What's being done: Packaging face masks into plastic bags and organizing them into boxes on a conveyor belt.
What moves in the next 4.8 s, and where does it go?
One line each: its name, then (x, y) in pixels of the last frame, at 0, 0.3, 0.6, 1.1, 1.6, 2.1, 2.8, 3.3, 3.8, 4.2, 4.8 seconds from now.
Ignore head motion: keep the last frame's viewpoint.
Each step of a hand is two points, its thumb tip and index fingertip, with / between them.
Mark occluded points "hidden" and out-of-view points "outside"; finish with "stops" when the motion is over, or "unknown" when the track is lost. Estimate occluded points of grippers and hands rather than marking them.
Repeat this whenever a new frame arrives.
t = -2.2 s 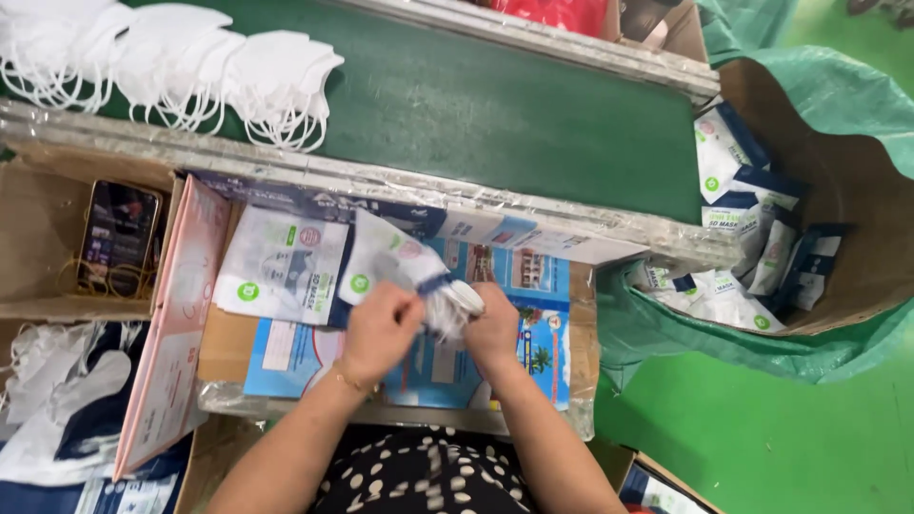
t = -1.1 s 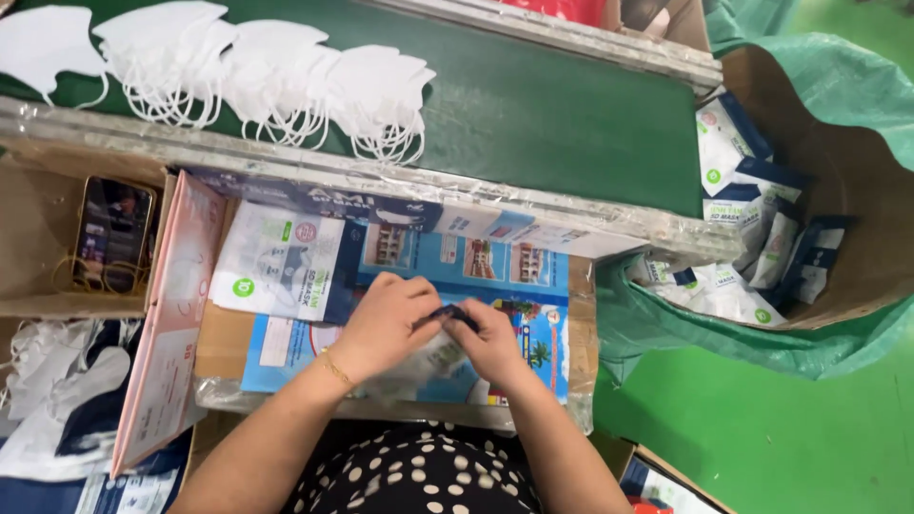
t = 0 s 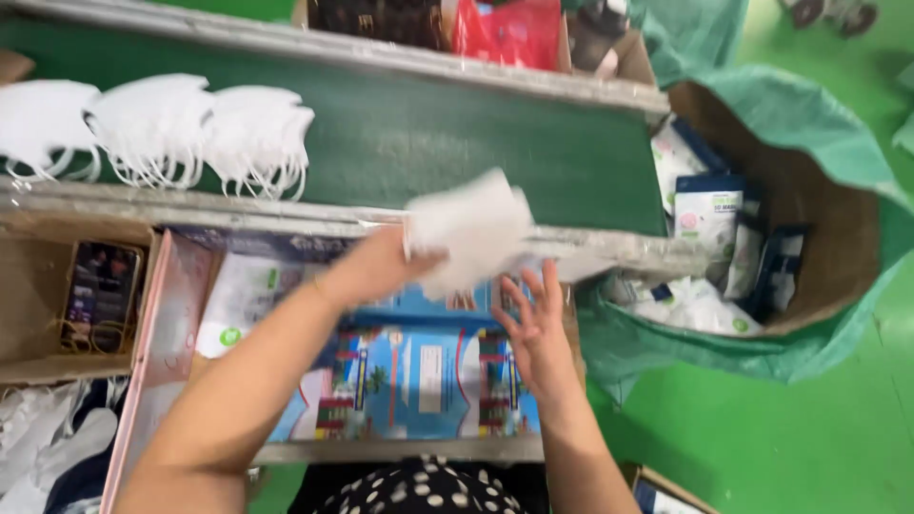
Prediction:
stack of white face masks: (468, 231) (431, 329) (427, 334) (560, 410) (454, 329) (403, 353) hidden hidden hidden hidden hidden
stack of white face masks: (257, 134) (257, 134) (257, 134) (257, 134) (257, 134) (257, 134) (257, 134) (257, 134) (254, 128) (399, 222) (418, 337)
white and navy mask bag: (250, 303) (250, 303) (250, 303) (253, 304) (260, 315) (341, 300) (373, 371) (392, 393) (620, 202) (667, 192) (667, 192)
left hand: (442, 263)/(446, 243) (417, 361)/(417, 286) (420, 357)/(430, 305) (325, 316)/(324, 292) (335, 306)/(323, 313) (394, 331)/(385, 330) (401, 321)/(399, 323) (414, 357)/(410, 348) (320, 164)/(283, 89) (382, 251)/(389, 228) (402, 354)/(421, 303)
right hand: (526, 311)/(545, 260) (449, 362)/(461, 315) (426, 358)/(433, 320) (491, 357)/(485, 342) (478, 340)/(480, 325) (419, 340)/(423, 328) (423, 387)/(413, 367) (425, 358)/(426, 353) (545, 306)/(538, 288) (485, 318)/(506, 273) (423, 365)/(435, 317)

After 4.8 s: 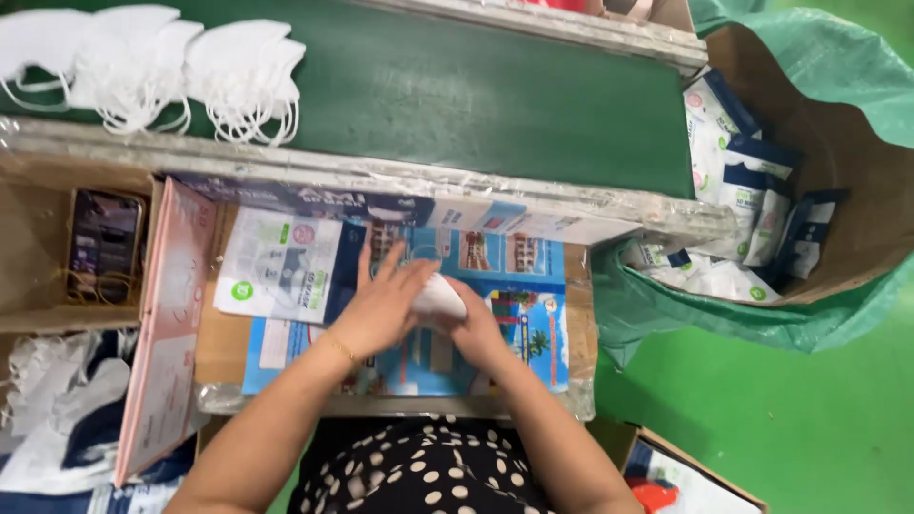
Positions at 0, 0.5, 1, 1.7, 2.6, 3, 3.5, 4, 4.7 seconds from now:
stack of white face masks: (438, 297) (450, 324) (555, 347) (411, 315) hidden hidden hidden hidden hidden
stack of white face masks: (243, 74) (243, 74) (243, 74) (243, 74) (243, 74) (243, 74) (243, 74) (366, 72) (479, 298)
white and navy mask bag: (286, 267) (271, 266) (274, 266) (350, 268) (416, 324) (418, 356) (477, 253) (756, 234) (756, 234)
left hand: (412, 315)/(433, 264) (375, 291)/(362, 251) (342, 279)/(333, 259) (404, 312)/(389, 306) (411, 280)/(406, 274) (431, 317)/(422, 311) (402, 215)/(401, 201) (341, 109)/(339, 85) (446, 321)/(449, 251)
right hand: (432, 327)/(446, 279) (467, 323)/(463, 313) (498, 301)/(492, 290) (414, 314)/(421, 299) (433, 334)/(438, 313) (440, 319)/(443, 317) (533, 278)/(527, 290) (546, 289)/(540, 267) (462, 320)/(468, 287)

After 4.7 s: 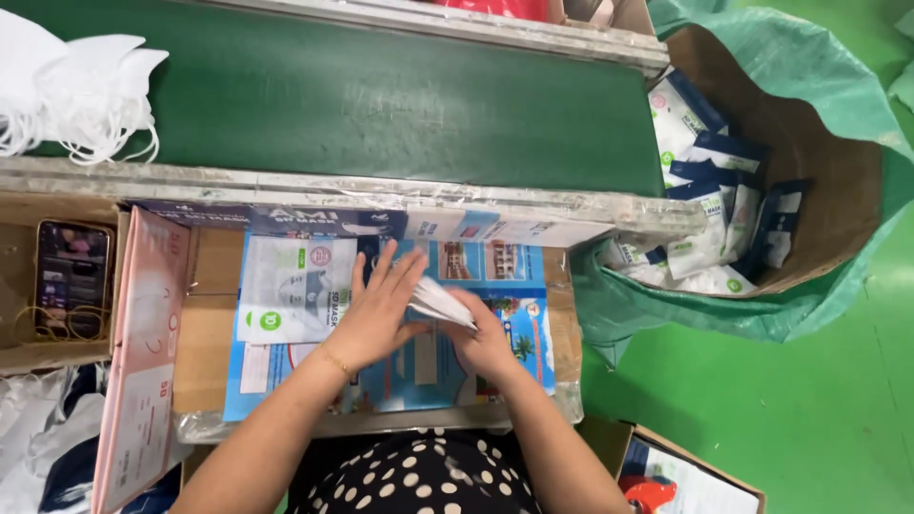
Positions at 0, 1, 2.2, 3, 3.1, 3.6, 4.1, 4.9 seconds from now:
stack of white face masks: (440, 303) (495, 310) (436, 313) hidden hidden hidden hidden hidden
stack of white face masks: (103, 91) (103, 91) (103, 91) (103, 91) (103, 91) (229, 64) (433, 304) (478, 347)
white and navy mask bag: (303, 290) (291, 287) (389, 345) (391, 369) (389, 359) (639, 114) (663, 133) (663, 133)
left hand: (425, 329)/(423, 259) (362, 300)/(351, 276) (401, 300)/(392, 271) (411, 333)/(408, 325) (402, 311)/(398, 303) (241, 99)/(237, 69) (412, 325)/(394, 252) (370, 301)/(367, 269)
right hand: (443, 327)/(447, 293) (502, 320)/(501, 303) (425, 337)/(418, 326) (426, 335)/(425, 333) (443, 327)/(444, 325) (510, 292)/(500, 282) (453, 312)/(468, 282) (525, 324)/(497, 318)

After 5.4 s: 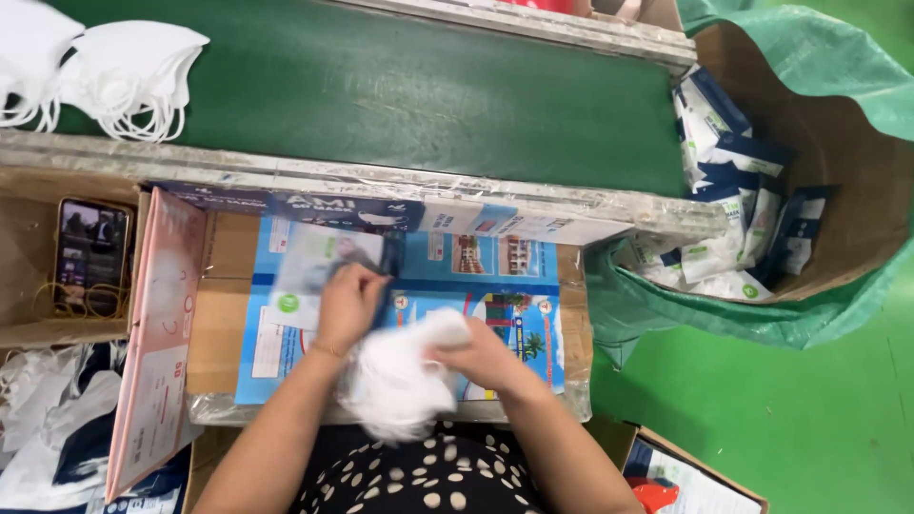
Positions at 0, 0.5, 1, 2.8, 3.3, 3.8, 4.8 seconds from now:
stack of white face masks: (403, 371) (450, 302) hidden hidden hidden hidden hidden
white and navy mask bag: (328, 271) (370, 270) (392, 344) hidden hidden hidden hidden
bundle of empty mask bags: hidden hidden hidden outside (74, 497) outside (167, 266)
left hand: (384, 281)/(374, 282) (421, 309)/(410, 309) (413, 295)/(412, 294) (92, 419)/(65, 461) (135, 385)/(129, 401) outside (214, 341)/(217, 331)
right hand: (425, 368)/(420, 342) (441, 292)/(447, 284) (441, 352)/(435, 344) unknown

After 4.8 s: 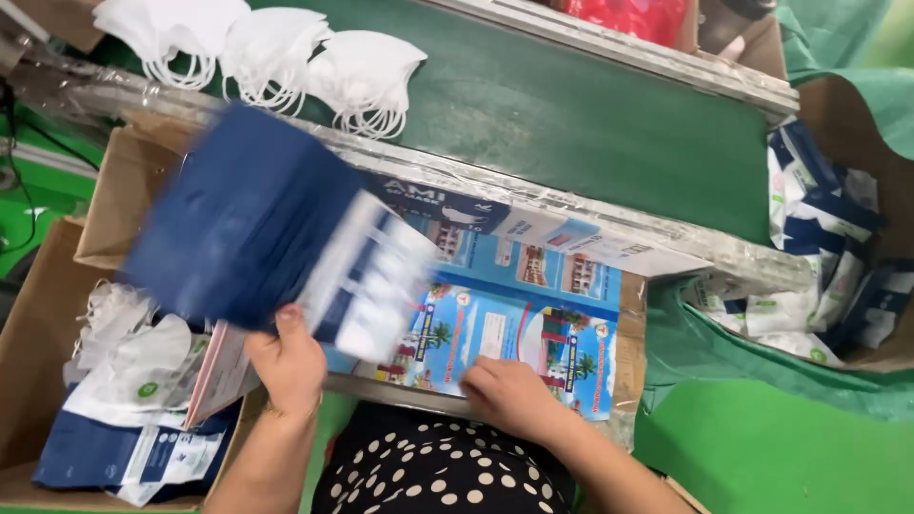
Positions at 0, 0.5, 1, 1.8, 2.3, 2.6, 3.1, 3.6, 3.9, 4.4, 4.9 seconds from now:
stack of white face masks: (366, 77) (366, 77) (366, 77) (366, 77) (371, 73) (489, 211) (504, 334) (509, 320) (519, 323) (685, 385) (510, 341)
bundle of empty mask bags: (278, 236) (371, 258) (378, 272) stops
white and navy mask bag: hidden hidden hidden hidden hidden hidden hidden hidden hidden (382, 261) (406, 267)
left hand: (303, 312)/(306, 303) (360, 294)/(383, 260) (469, 392)/(470, 361) (229, 241)/(209, 213) (365, 103)/(359, 66) (457, 235)/(468, 208) (470, 338)/(497, 286) (486, 341)/(511, 272) (493, 328)/(523, 291) (426, 286)/(422, 261) (446, 284)/(433, 287)
right hand: (469, 393)/(470, 387) (494, 390)/(495, 386) (479, 377)/(479, 373) (519, 357)/(516, 344) (513, 350)/(513, 344) (546, 321)/(538, 294) (500, 343)/(524, 303) (497, 342)/(514, 305) (498, 334)/(504, 316) (597, 337)/(578, 329) (528, 363)/(529, 341)

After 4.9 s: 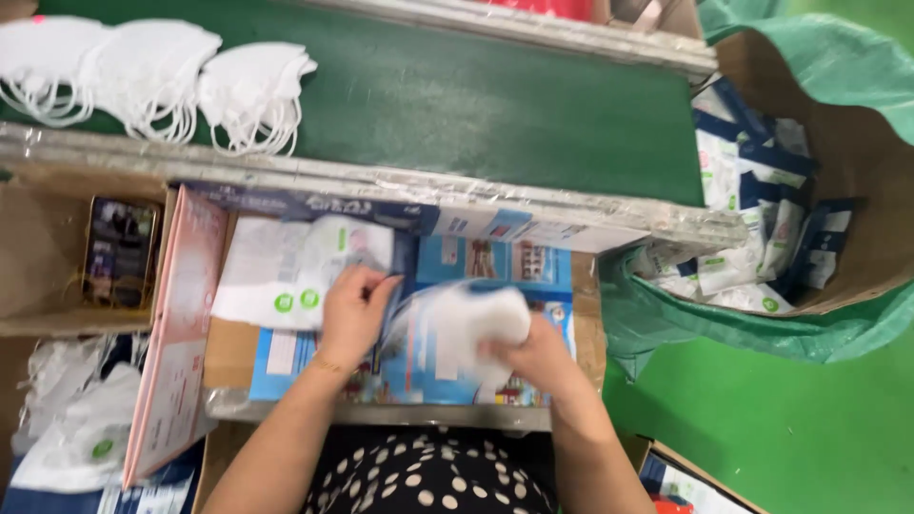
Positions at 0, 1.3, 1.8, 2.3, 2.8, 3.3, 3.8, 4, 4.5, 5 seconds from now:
stack of white face masks: (254, 91) (254, 91) (254, 91) (310, 55) (468, 316) (471, 321) (557, 320) (559, 365) (430, 327) (470, 302)
white and navy mask bag: (343, 268) (415, 349) (430, 342) (713, 121) (739, 169) stops
white and navy mask bag: hidden hidden hidden hidden hidden hidden (324, 277) (321, 275) (375, 275) (391, 287)
left hand: (395, 279)/(382, 284) (430, 311)/(427, 302) (424, 287)/(418, 281) (315, 112)/(313, 81) (444, 335)/(453, 264) (453, 322)/(479, 274) (389, 288)/(383, 266) (378, 271)/(371, 269) (427, 326)/(418, 308) (442, 315)/(434, 314)
right hand: (486, 347)/(485, 326) (450, 341)/(451, 325) (491, 318)/(490, 317) (546, 306)/(535, 297) (474, 325)/(491, 289) (458, 333)/(465, 299) (535, 310)/(526, 313) (542, 317)/(532, 307) (453, 339)/(451, 315) (455, 320)/(453, 308)

